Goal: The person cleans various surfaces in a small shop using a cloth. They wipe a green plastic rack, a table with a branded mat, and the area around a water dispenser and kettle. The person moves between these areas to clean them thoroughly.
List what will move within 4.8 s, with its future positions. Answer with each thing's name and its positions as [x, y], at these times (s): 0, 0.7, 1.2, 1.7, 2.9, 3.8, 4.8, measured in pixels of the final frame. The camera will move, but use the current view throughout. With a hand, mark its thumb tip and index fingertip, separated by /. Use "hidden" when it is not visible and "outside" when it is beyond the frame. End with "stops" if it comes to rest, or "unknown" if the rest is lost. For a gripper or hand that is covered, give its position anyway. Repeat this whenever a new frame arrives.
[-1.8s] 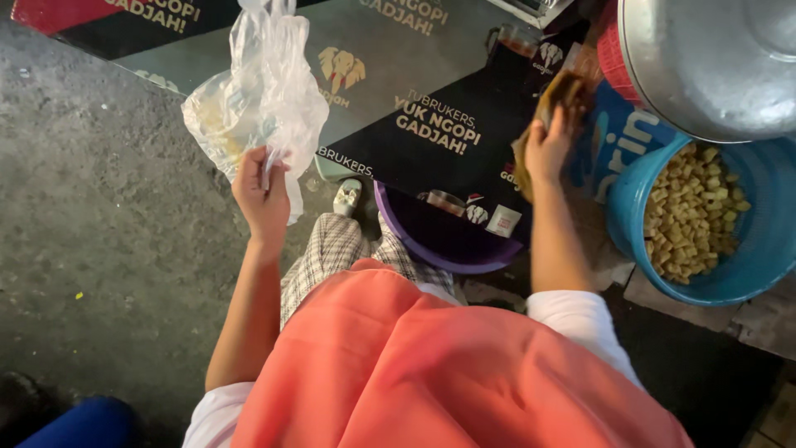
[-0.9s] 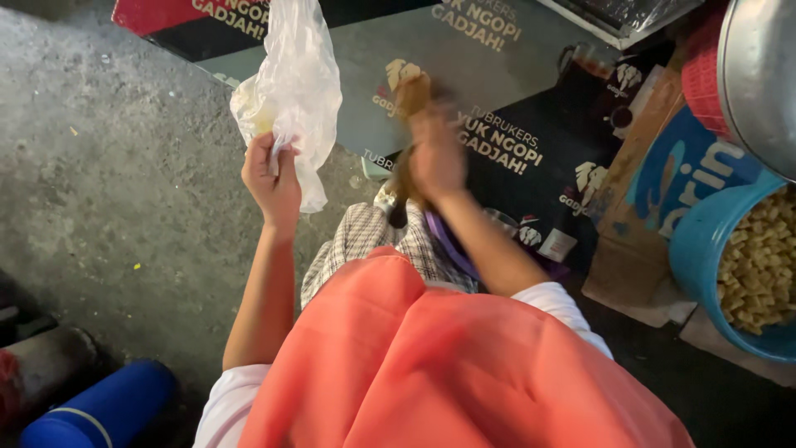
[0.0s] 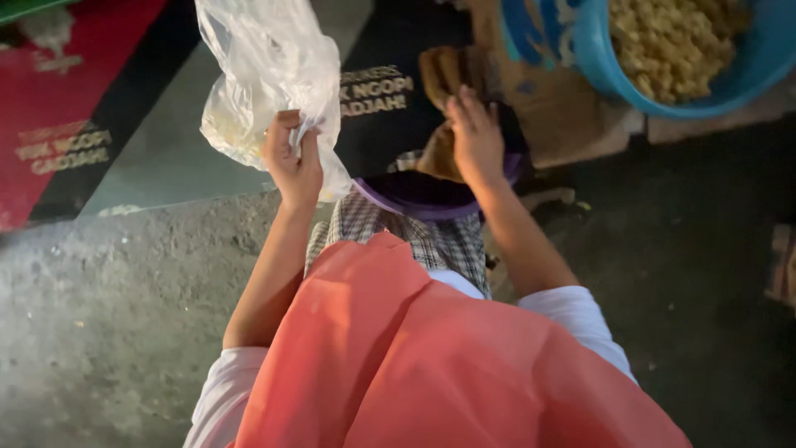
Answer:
clear plastic bag with yellow stripe: [274, 87] [390, 93] [402, 72] [404, 73] [416, 75] [371, 97] [388, 82]
brown cleaning cloth: [445, 106] [559, 134] [560, 127] [570, 137] [587, 175] [317, 155] [269, 253]
left hand: [308, 131]/[306, 126] [437, 136]/[435, 120] [449, 129]/[441, 105] [451, 112]/[443, 97] [486, 92]/[487, 79] [262, 206]/[258, 205] [267, 256]/[262, 245]
right hand: [458, 120]/[452, 98] [571, 135]/[564, 114] [569, 141]/[564, 110] [580, 147]/[585, 118] [606, 169]/[614, 150] [332, 159]/[317, 136] [422, 107]/[420, 81]

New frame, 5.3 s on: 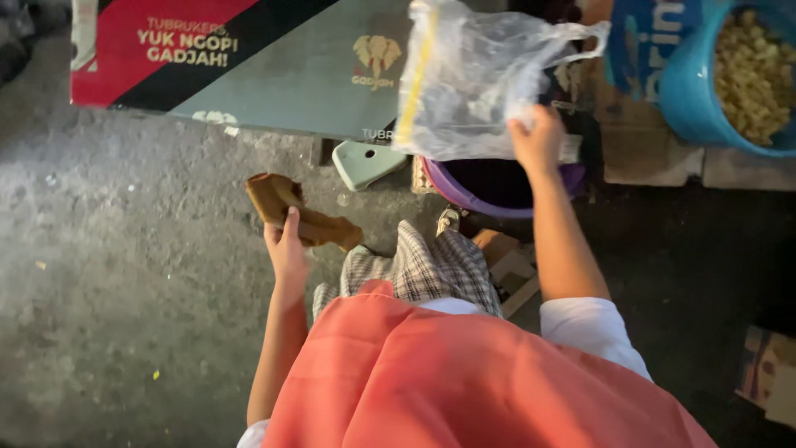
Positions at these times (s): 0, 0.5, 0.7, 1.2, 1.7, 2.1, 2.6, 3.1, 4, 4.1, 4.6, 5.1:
clear plastic bag with yellow stripe: [479, 81] [387, 132] [349, 180] [350, 223] [393, 191] [398, 166] [401, 162] [387, 159] hidden hidden hidden hidden
brown cleaning cloth: [294, 214] [277, 214] [266, 227] [244, 283] [272, 269] [292, 240] [303, 233] [296, 234] [166, 368] [133, 391] outside outside
left hand: [292, 212]/[288, 203] [276, 214]/[270, 199] [263, 226]/[254, 211] [241, 281]/[234, 271] [269, 269]/[264, 261] [292, 240]/[289, 235] [305, 233]/[300, 227] [296, 233]/[289, 228] [151, 373]/[132, 368] [111, 399]/[87, 396] outside outside
right hand: [512, 123]/[525, 108] [430, 192]/[421, 183] [400, 232]/[395, 229] [381, 234]/[377, 225] [399, 191]/[400, 180] [410, 154]/[412, 142] [402, 170]/[416, 147] [391, 174]/[394, 148] [225, 313]/[237, 310] [191, 348]/[194, 345] [26, 435]/[53, 447] outside

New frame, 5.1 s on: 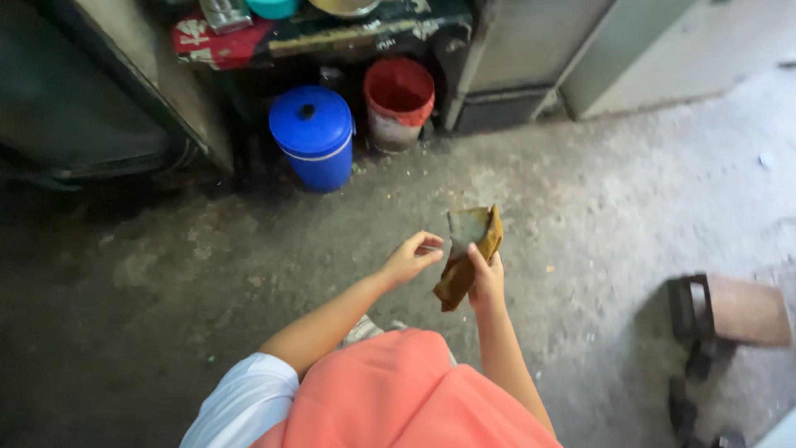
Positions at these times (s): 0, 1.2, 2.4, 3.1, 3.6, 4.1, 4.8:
brown cleaning cloth: [470, 251] [438, 50] outside outside outside stops
left hand: [442, 255]/[443, 244] [447, 66]/[445, 65] outside outside outside outside outside
right hand: [474, 249]/[477, 238] [459, 47]/[439, 49] outside outside outside stops

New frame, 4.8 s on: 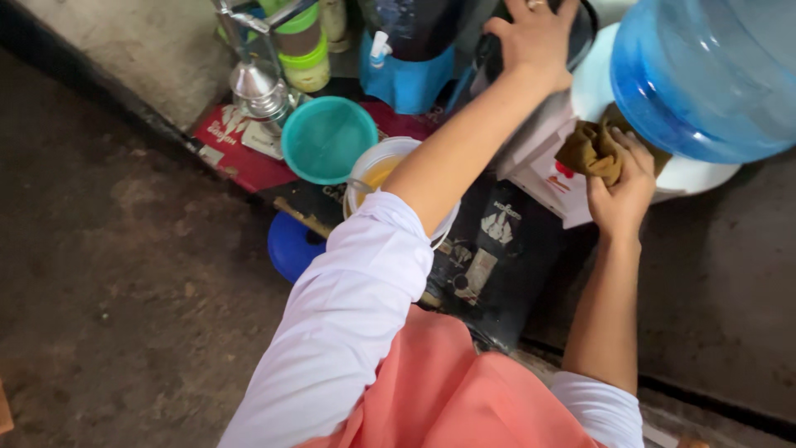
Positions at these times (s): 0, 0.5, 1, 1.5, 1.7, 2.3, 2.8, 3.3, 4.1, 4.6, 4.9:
brown cleaning cloth: [603, 149] [590, 146] [552, 92] [645, 188] [596, 152] [670, 188] [639, 180] [705, 171] [589, 142] [649, 188] [600, 161]
left hand: [557, 81]/outside [571, 65]/outside [567, 63]/outside [568, 69]/outside [568, 71]/outside [566, 73]/outside [567, 72]/outside [565, 77]/outside [569, 65]/outside [558, 81]/outside [546, 75]/outside
right hand: [598, 166]/[608, 136] [580, 174]/[601, 123] [545, 97]/[574, 50] [629, 217]/[645, 166] [577, 175]/[598, 124] [687, 198]/[711, 164] [622, 202]/[661, 169] [731, 132]/[724, 128] [568, 165]/[597, 125] [642, 199]/[667, 163] [584, 176]/[605, 130]

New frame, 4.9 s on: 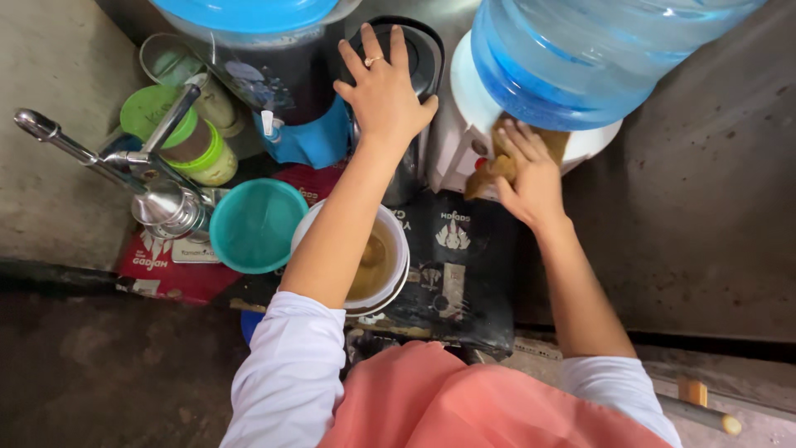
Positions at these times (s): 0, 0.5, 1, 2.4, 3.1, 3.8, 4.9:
brown cleaning cloth: [510, 158] [451, 92] [456, 37] [469, 110] [460, 99] [461, 65] [585, 156]
left hand: [430, 101]/[393, 26] [404, 99]/[358, 24] [406, 99]/[361, 23] [408, 96]/[368, 18] [409, 95]/[369, 17] [408, 95]/[371, 18] [444, 103]/[430, 35]
right hand: [502, 176]/[502, 130] [450, 103]/[461, 66] [462, 44]/[485, 16] [457, 130]/[458, 90] [444, 120]/[459, 76] [458, 63]/[469, 33] [590, 166]/[588, 133]

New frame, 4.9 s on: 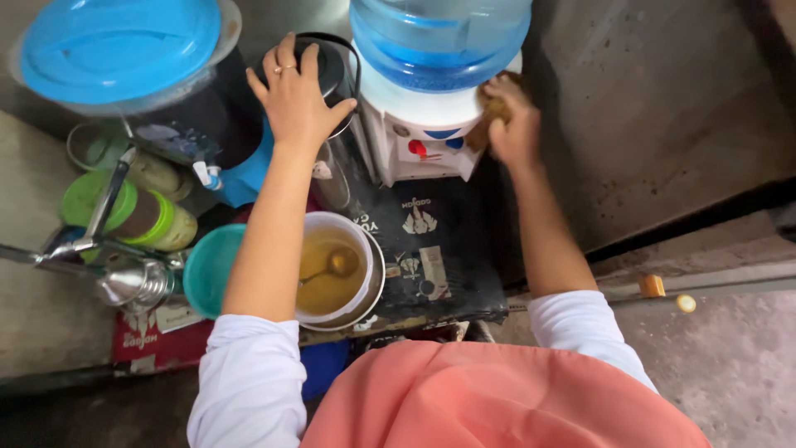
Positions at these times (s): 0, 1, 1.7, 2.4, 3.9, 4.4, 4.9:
brown cleaning cloth: [498, 109] [485, 106] [517, 80] [522, 79] [487, 141] [418, 209] [417, 195]
left hand: [351, 104]/[312, 48] [401, 127]/[398, 106] [424, 171]/[430, 112] [422, 170]/[430, 119] [410, 164]/[427, 117] stops
right hand: [505, 117]/[491, 88] [466, 117]/[476, 89] [513, 28]/[500, 26] [519, 95]/[524, 73] [502, 124]/[507, 123] [429, 225]/[424, 204] [392, 211]/[391, 196]

